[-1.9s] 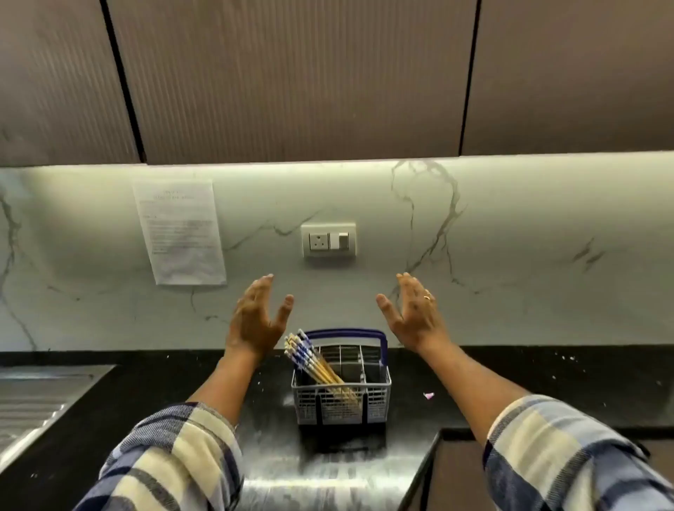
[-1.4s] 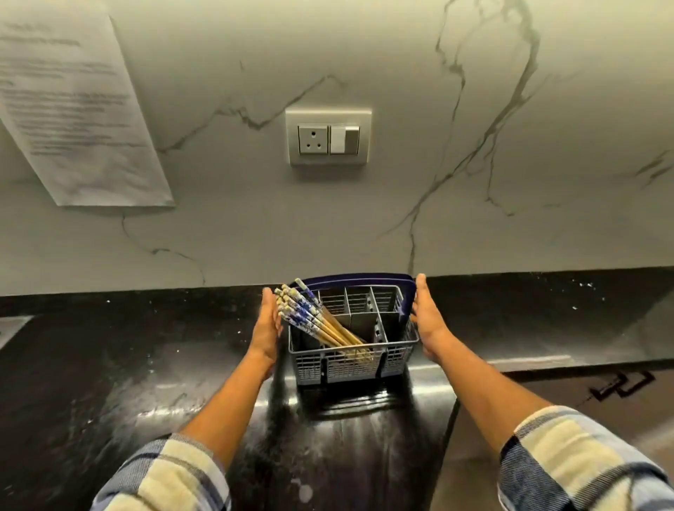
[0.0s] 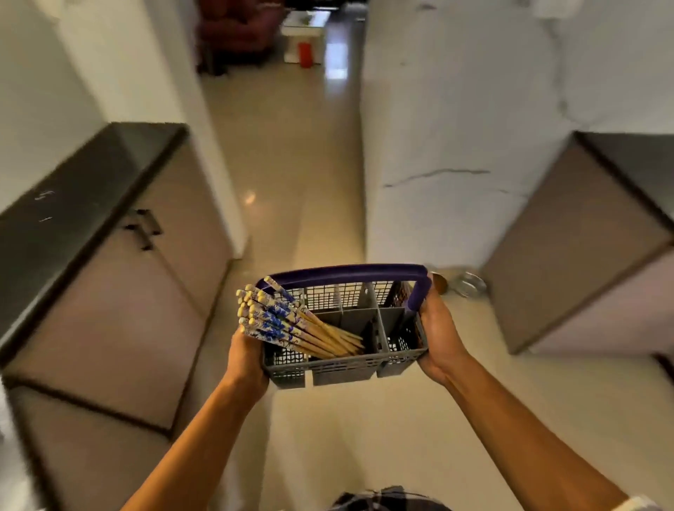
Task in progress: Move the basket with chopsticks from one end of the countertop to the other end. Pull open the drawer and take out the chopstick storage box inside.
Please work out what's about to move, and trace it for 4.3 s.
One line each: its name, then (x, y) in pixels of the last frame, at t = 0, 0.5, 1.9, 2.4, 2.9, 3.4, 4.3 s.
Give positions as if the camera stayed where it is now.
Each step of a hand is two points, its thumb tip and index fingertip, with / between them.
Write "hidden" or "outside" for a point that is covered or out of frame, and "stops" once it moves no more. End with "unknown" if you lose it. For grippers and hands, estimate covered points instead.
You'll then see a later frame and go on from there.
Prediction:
grey cutlery basket with purple handle: (343, 333) outside hidden hidden hidden hidden hidden
left hand: (285, 307)/(302, 312) outside unknown
right hand: (438, 282)/(402, 298) outside unknown

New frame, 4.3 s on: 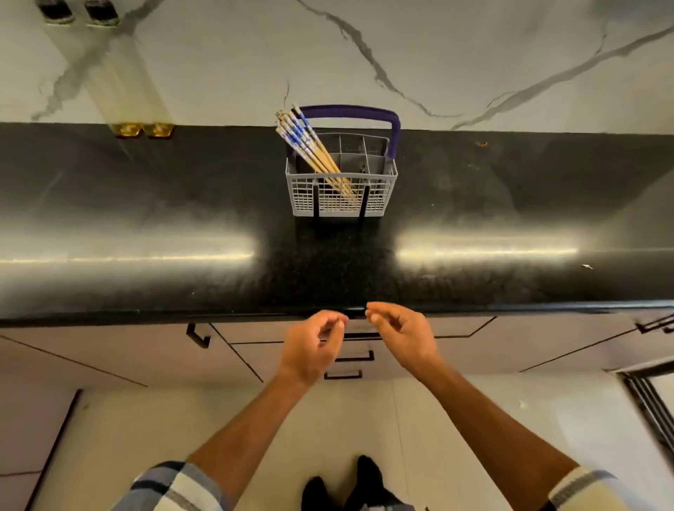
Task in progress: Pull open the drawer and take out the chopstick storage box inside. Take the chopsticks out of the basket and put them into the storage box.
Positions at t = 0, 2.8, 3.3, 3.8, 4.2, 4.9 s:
kitchen drawer with black handle: (353, 329) (376, 413) (380, 395) stops
left hand: (342, 323)/(348, 318) outside (259, 411)/(250, 416) (255, 432)/(248, 426) (273, 318)/(268, 331) (300, 145)/(302, 151)
right hand: (372, 318)/(368, 305) (362, 502)/(358, 480) (362, 407)/(371, 385) (360, 409)/(350, 389) (335, 347)/(334, 334) (333, 143)/(334, 134)

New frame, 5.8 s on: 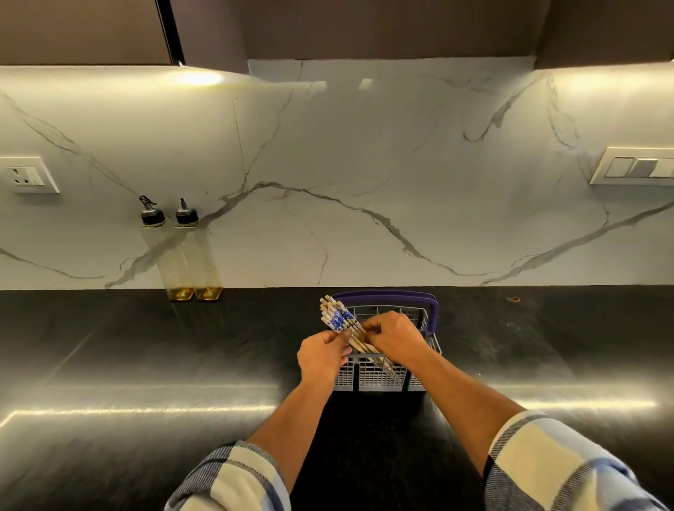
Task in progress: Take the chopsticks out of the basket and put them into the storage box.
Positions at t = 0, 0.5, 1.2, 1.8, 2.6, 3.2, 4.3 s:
pair of wooden chopsticks with blue-white tops: hidden (334, 327) (306, 235) (322, 250) (314, 488) outside outside
pair of wooden chopsticks with blue-white tops: hidden (369, 324) (376, 251) (385, 250) (367, 457) outside outside
left hand: (347, 331)/(348, 335) (321, 309)/(323, 309) (302, 198)/(307, 195) (321, 208)/(323, 203) (319, 413)/(323, 405) outside outside
right hand: (366, 333)/(361, 333) (367, 322)/(365, 319) (373, 237)/(372, 237) (384, 226)/(378, 229) (368, 413)/(364, 409) outside outside

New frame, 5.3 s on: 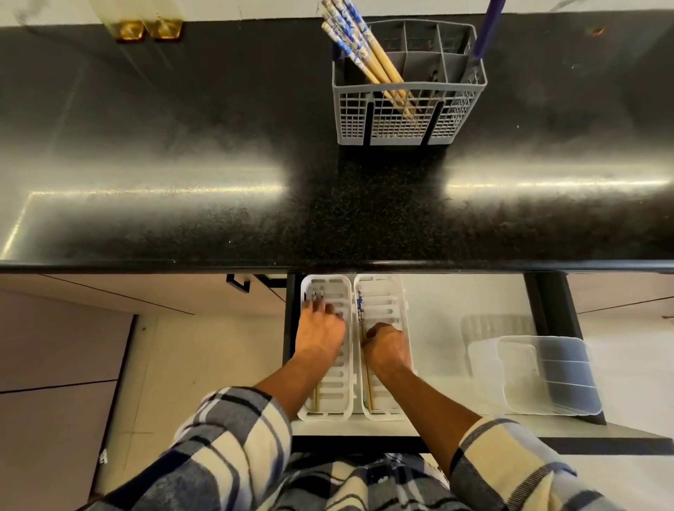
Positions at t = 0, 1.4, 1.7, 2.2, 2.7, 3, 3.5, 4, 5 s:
pair of wooden chopsticks with blue-white tops: hidden hidden hidden hidden hidden hidden outside outside (320, 334)
pair of wooden chopsticks with blue-white tops: hidden hidden hidden hidden hidden hidden outside outside (385, 336)
left hand: (325, 339)/(327, 313) (341, 105)/(336, 99) (354, 28)/(355, 44) (360, 40)/(364, 47) (354, 28)/(362, 36) (346, 21)/(354, 25) outside outside (318, 308)/(324, 302)
right hand: (376, 344)/(368, 344) (420, 112)/(415, 97) (411, 5)/outside (391, 38)/(389, 30) (375, 36)/(370, 39) (374, 37)/(373, 37) outside outside (382, 320)/(380, 317)

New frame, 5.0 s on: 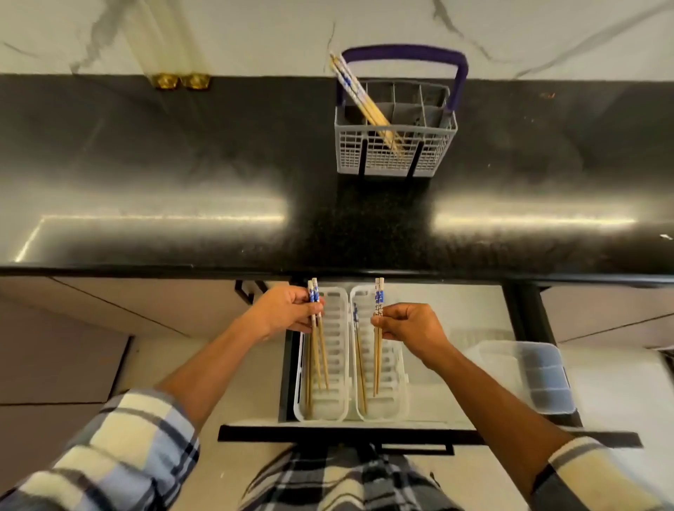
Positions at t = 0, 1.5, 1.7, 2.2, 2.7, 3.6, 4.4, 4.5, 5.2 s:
pair of wooden chopsticks with blue-white tops: (319, 334) (324, 358) (323, 358) (318, 359) (315, 355) (315, 361) stops
pair of wooden chopsticks with blue-white tops: (378, 336) (367, 356) stops
left hand: (319, 310)/(324, 305) (320, 325)/(321, 325) (321, 318)/(320, 322) (319, 326)/(318, 317) (326, 349)/(323, 336) (343, 334)/(348, 302) (347, 84)/(328, 52) (342, 72)/(318, 37) (351, 77)/(352, 88)
right hand: (375, 321)/(373, 320) (373, 325)/(371, 323) (366, 331)/(363, 325) (377, 327)/(375, 322) (374, 338)/(370, 336) (359, 317)/(356, 318) (376, 84)/(372, 89) (381, 69)/(377, 74) (365, 85)/(365, 86)

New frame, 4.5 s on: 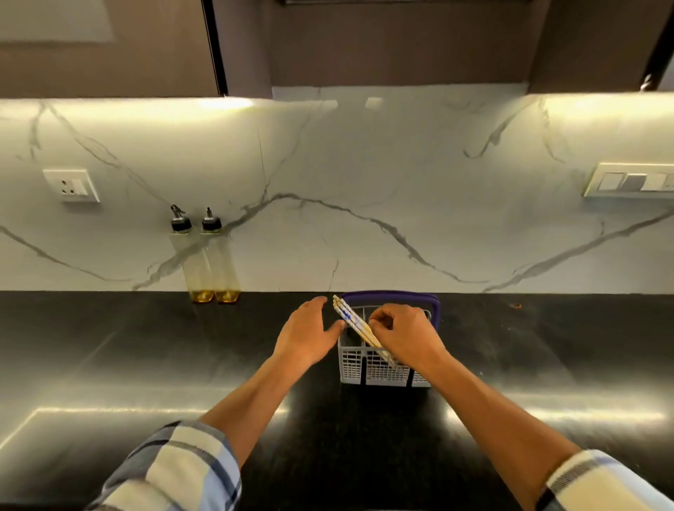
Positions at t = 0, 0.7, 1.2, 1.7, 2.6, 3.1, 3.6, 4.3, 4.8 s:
pair of wooden chopsticks with blue-white tops: hidden hidden hidden (355, 323) (319, 296) (323, 497) outside outside outside
pair of wooden chopsticks with blue-white tops: hidden hidden hidden (368, 325) (384, 302) (398, 508) outside outside outside
left hand: (343, 320)/(326, 295) (350, 316)/(351, 322) (357, 318)/(358, 325) (351, 312)/(354, 314) (307, 268)/(310, 267) (321, 468)/(324, 468) outside outside outside
right hand: (372, 321)/(370, 321) (361, 320)/(362, 319) (366, 323)/(362, 326) (360, 317)/(358, 318) (383, 282)/(383, 280) (393, 488)/(394, 487) outside outside outside

